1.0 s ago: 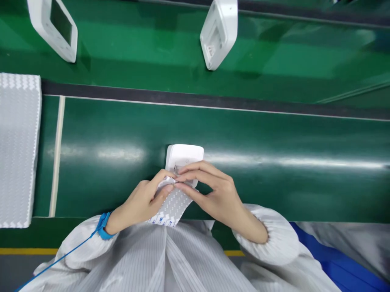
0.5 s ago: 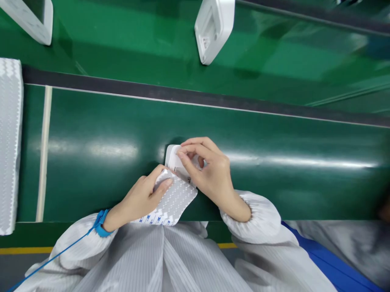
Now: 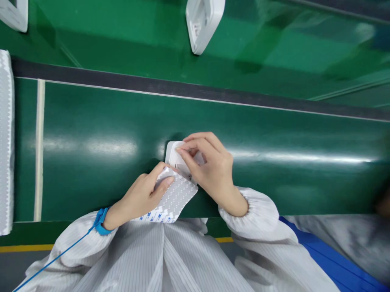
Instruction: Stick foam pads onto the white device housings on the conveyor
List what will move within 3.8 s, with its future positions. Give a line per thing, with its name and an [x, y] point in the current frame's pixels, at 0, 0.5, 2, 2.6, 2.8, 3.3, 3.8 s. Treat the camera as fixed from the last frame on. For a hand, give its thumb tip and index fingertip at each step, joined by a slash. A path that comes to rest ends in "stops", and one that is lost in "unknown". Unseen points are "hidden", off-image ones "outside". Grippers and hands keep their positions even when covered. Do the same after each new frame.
sheet of adhesive foam pads: [174, 197] [178, 207] [168, 215] [169, 216] [175, 216] [174, 211] [167, 226]
left hand: [171, 179]/[174, 178] [176, 188]/[173, 190] [164, 198]/[160, 201] [168, 198]/[165, 199] [172, 200]/[176, 191] [171, 195]/[176, 185] [165, 192]/[162, 164]
right hand: [182, 150]/[182, 153] [196, 167]/[195, 170] [180, 185]/[175, 186] [175, 198]/[174, 198] [191, 191]/[189, 191] [197, 187]/[194, 186] [200, 167]/[208, 146]

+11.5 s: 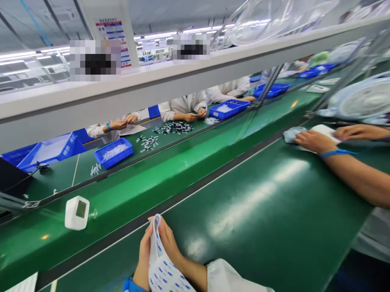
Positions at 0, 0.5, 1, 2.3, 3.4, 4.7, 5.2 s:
sheet of adhesive foam pads: [162, 263] [159, 257] [159, 255] [160, 258] [160, 257] [160, 261] [160, 262]
right hand: [160, 221]/[148, 224] [159, 220]/[150, 229] stops

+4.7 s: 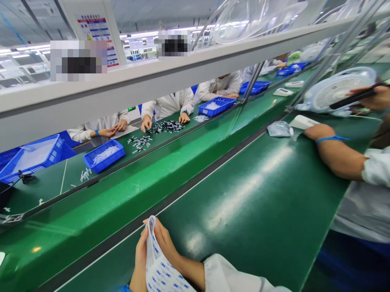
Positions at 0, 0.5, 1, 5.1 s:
white device housing: [303, 122] hidden hidden [173, 282]
right hand: [155, 222]/[147, 233] [155, 221]/[148, 234] [155, 222]/[148, 233] [160, 283]/[156, 270]

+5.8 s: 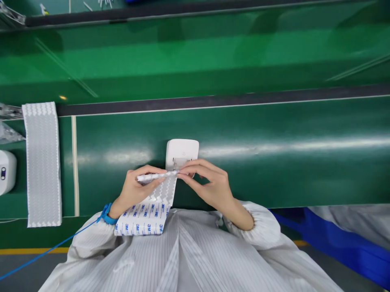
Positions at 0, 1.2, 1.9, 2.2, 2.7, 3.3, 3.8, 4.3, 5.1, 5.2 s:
sheet of adhesive foam pads: [149, 204] [150, 197] [155, 207] [156, 207] [155, 210] [155, 211] stops
left hand: [163, 178]/[165, 174] [165, 171]/[167, 165] [171, 184]/[175, 177] [171, 183]/[173, 178] [170, 184]/[173, 179] [169, 188]/[172, 182] [169, 188]/[172, 182] [172, 191]/[177, 186] [172, 188]/[175, 178] [172, 188]/[175, 178]
right hand: [180, 174]/[178, 175] [175, 165]/[174, 166] [202, 146]/[200, 149] [201, 146]/[198, 150] [178, 182]/[176, 183] [178, 178]/[176, 178] [177, 176]/[176, 179] [175, 187]/[174, 186] [193, 178]/[191, 177] [192, 177]/[191, 177]

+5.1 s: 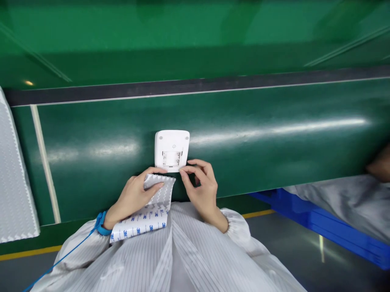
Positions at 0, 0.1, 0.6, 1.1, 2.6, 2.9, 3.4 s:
sheet of adhesive foam pads: [147, 209] [148, 210] [149, 200] [139, 167] [145, 129] stops
white device housing: [172, 150] [172, 150] [168, 149] outside hidden hidden hidden
left hand: [162, 183]/[165, 172] [162, 183]/[165, 173] [162, 177]/[154, 145] [149, 131]/[145, 120] [151, 96]/[139, 91] [152, 96]/[138, 86] [148, 94]/[132, 80]
right hand: [183, 171]/[181, 171] [183, 170]/[182, 171] [175, 155]/[181, 133] outside [161, 84]/[145, 94] [160, 86]/[147, 96] [158, 88]/[147, 96]

